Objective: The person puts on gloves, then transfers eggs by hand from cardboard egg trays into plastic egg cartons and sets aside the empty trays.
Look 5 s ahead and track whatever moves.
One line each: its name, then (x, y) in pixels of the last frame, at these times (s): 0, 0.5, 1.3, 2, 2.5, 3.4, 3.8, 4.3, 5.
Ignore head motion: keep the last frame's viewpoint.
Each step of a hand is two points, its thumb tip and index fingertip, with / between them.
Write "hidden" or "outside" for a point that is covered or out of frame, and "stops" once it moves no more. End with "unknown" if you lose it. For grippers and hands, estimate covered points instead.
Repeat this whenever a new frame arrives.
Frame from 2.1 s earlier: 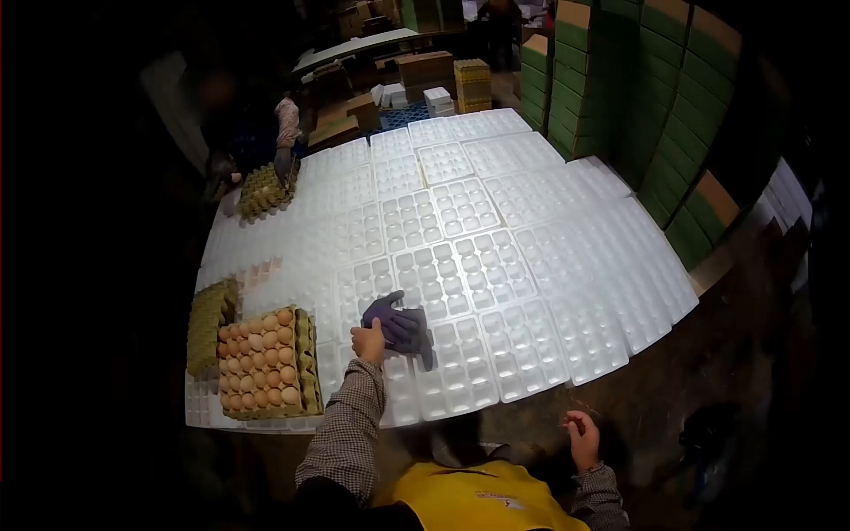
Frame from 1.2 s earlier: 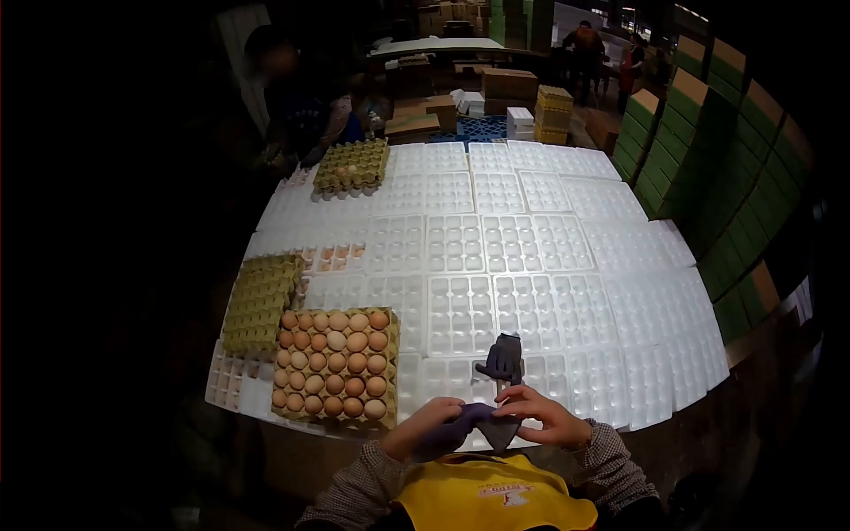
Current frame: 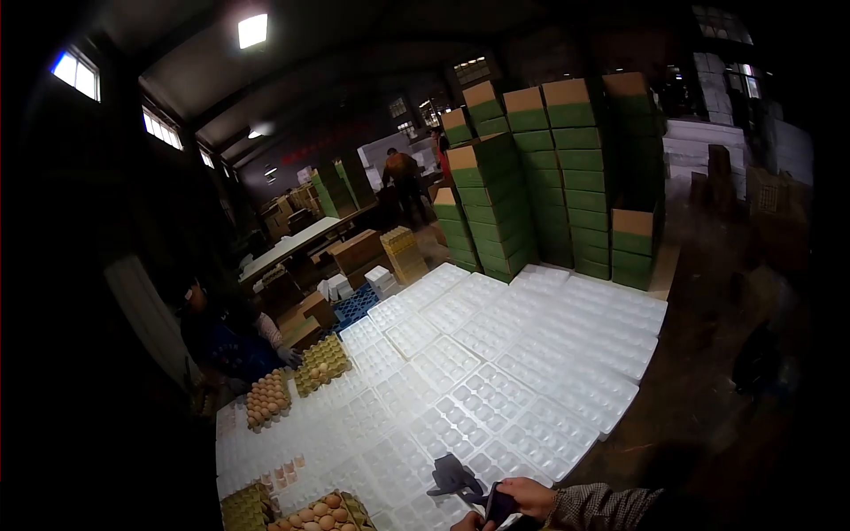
left hand: (488, 522)/(480, 523) (469, 509)/(465, 505) (390, 476)/(381, 462) (363, 476)/(374, 448) (361, 486)/(365, 464) (366, 482)/(361, 453) (347, 495)/(359, 462) (405, 491)/(397, 478) (416, 488)/(413, 473)
right hand: (491, 489)/(488, 492) (460, 521)/(447, 520) (413, 530)/(401, 519) (443, 513)/(443, 508) outside/(437, 527) (458, 522)/(451, 521) outside outside/(416, 530) outside

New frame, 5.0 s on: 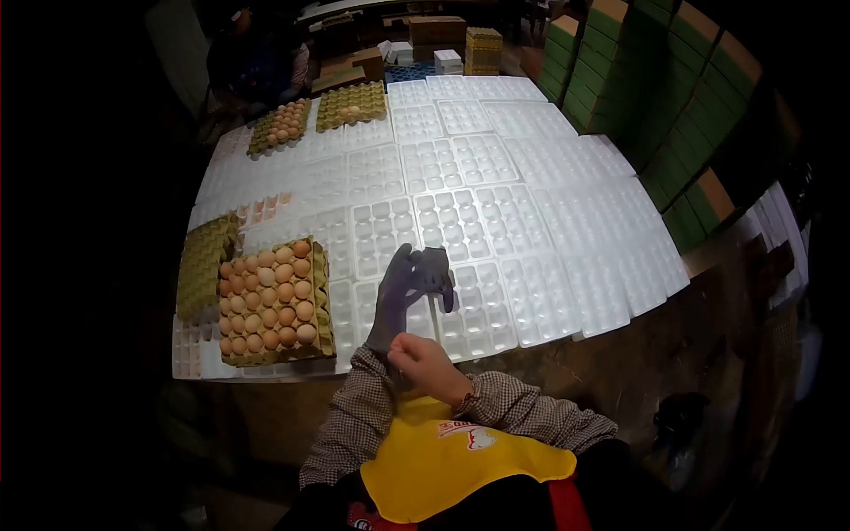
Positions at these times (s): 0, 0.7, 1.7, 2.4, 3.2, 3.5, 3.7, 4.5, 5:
left hand: (406, 268)/(409, 249) (432, 282)/(435, 258) (424, 272)/(432, 273) (403, 303)/(413, 301) (463, 337)/(460, 327) (412, 320)/(423, 317) (420, 315)/(424, 312) (462, 354)/(463, 334) (444, 342)/(442, 338)
right hand: (389, 358)/(390, 353) (403, 342)/(404, 324) (489, 304)/(472, 295) (471, 319)/(452, 305) (472, 331)/(470, 320) (446, 358)/(452, 357) (449, 332)/(455, 341) (407, 317)/(414, 284) (416, 267)/(385, 282)

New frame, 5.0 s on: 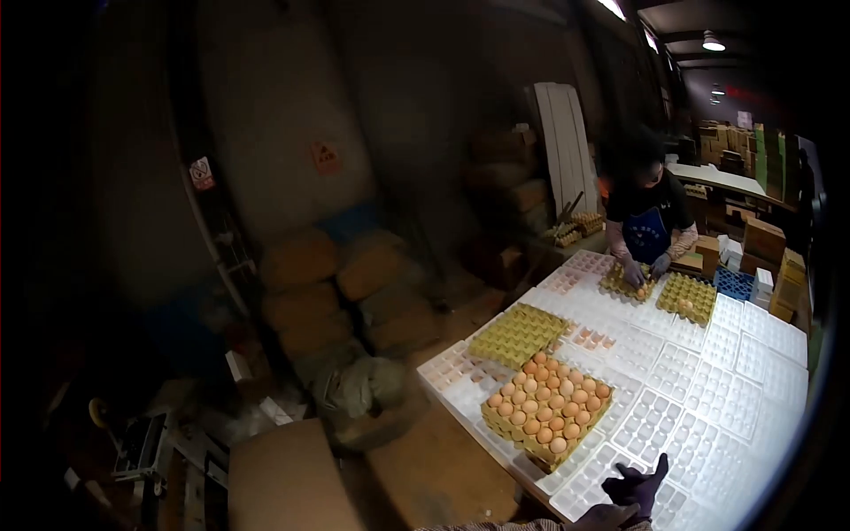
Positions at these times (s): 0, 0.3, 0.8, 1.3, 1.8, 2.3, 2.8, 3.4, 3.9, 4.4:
left hand: (624, 519)/(624, 516) (630, 519)/(631, 516) (634, 520)/(638, 514) (630, 503)/(636, 482) (642, 514)/(653, 505) outside/(652, 524) outside/(681, 527) (656, 520)/(661, 513) (507, 371)/(505, 373) (516, 375)/(521, 386)
right hand: (659, 459)/(634, 455) (646, 470)/(660, 449) (708, 436)/(700, 407) (660, 428)/(668, 411) (672, 449)/(659, 445) (647, 476)/(660, 466) (698, 477)/(682, 474) (722, 471)/(725, 447) (613, 423)/(600, 433) (599, 402)/(588, 400)

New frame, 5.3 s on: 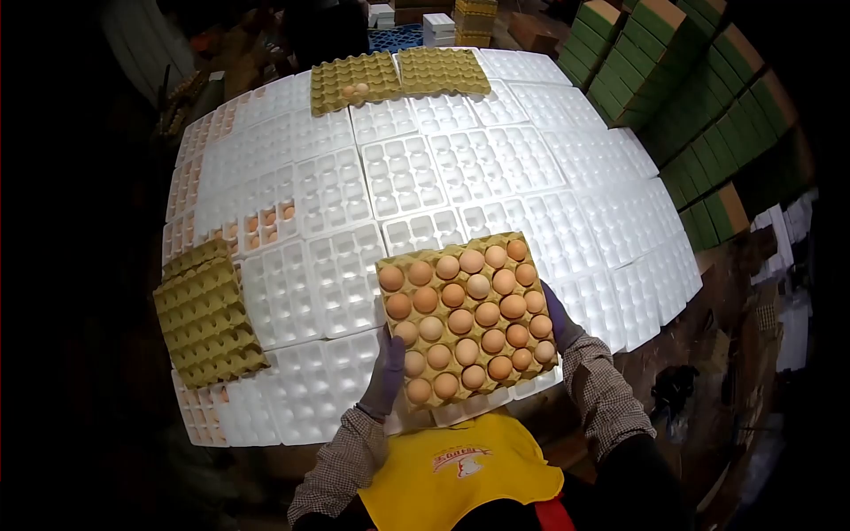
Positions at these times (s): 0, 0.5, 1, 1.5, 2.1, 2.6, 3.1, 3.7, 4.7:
empty yellow-green cardboard egg tray: (209, 323) (199, 313) (383, 134) (426, 174) stops
left hand: (401, 336)/(394, 319) (245, 350)/(215, 330) (391, 208)/(399, 188) (432, 409)/(429, 385) (407, 368)/(392, 337) (314, 362)/(306, 352) (242, 415)/(224, 402) (249, 422)/(245, 414) (441, 369)/(452, 350)
right hand: (533, 281)/(516, 279) (524, 330)/(546, 299) (523, 327)/(541, 299) (444, 404)/(440, 381) (433, 376)/(430, 353) (408, 357)/(416, 330) (250, 389)/(236, 371) (314, 428)/(297, 408) (508, 351)/(501, 338)

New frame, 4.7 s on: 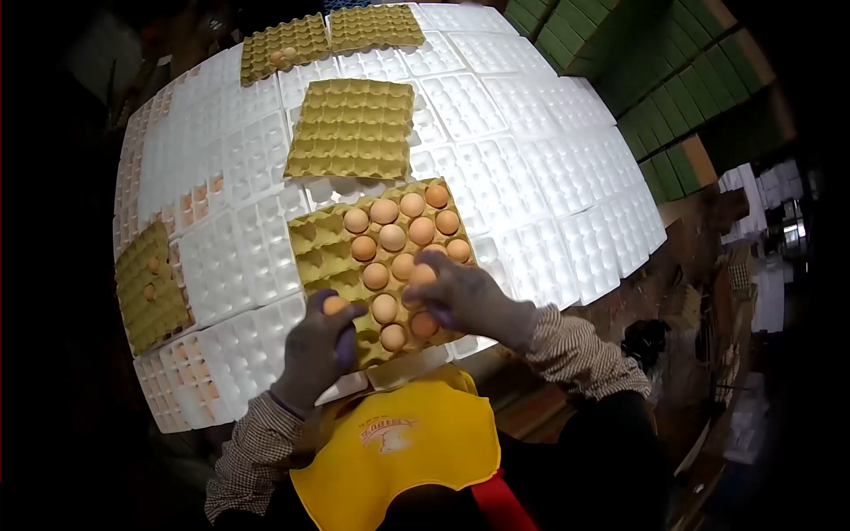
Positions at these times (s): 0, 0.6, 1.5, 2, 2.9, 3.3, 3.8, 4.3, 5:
left hand: (347, 328)/(358, 307) (210, 420)/(202, 420) (237, 413)/(226, 400) (288, 369)/(279, 350) (371, 255)/(356, 237) (238, 351)/(221, 334) (206, 327)/(202, 322) (259, 361)/(256, 349) (454, 303)/(444, 285)
right hand: (421, 306)/(413, 291) (246, 421)/(238, 392) (250, 414)/(237, 395) (396, 327)/(393, 303) (396, 241)/(389, 230) (292, 351)/(287, 313) (234, 334)/(223, 324) (493, 317)/(499, 291) (474, 295)/(461, 274)

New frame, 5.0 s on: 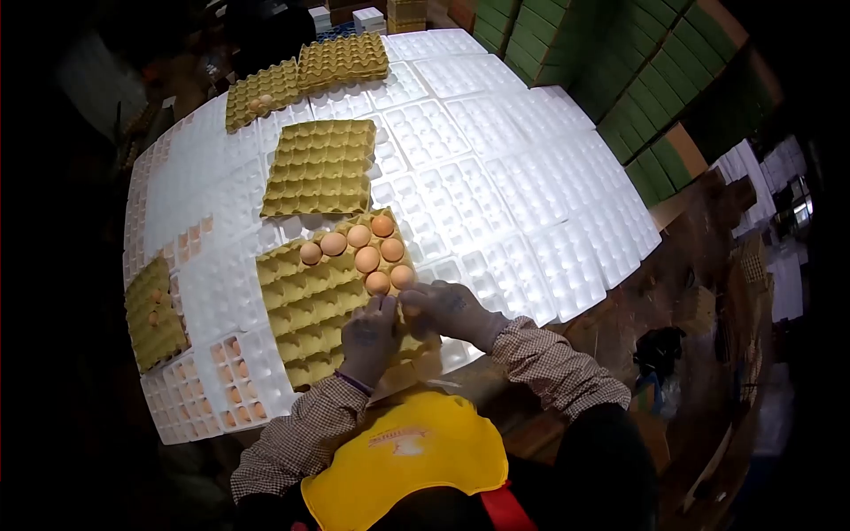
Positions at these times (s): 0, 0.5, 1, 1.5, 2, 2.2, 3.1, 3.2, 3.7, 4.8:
left hand: (395, 326)/(385, 309) (369, 296)/(356, 277) (219, 402)/(207, 403) (198, 334)/(192, 324) (206, 301)/(202, 292) (221, 304)/(213, 293) (327, 227)/(330, 214) (347, 232)/(342, 225) (363, 246)/(348, 230) (200, 268)/(198, 255)
right hand: (419, 318)/(402, 299) (403, 269)/(416, 251) (205, 381)/(196, 370) (204, 321)/(192, 308) (296, 366)/(281, 344) (389, 317)/(389, 287) (378, 236)/(371, 224) (368, 263)/(365, 250) (383, 222)/(384, 220) (187, 238)/(184, 217)

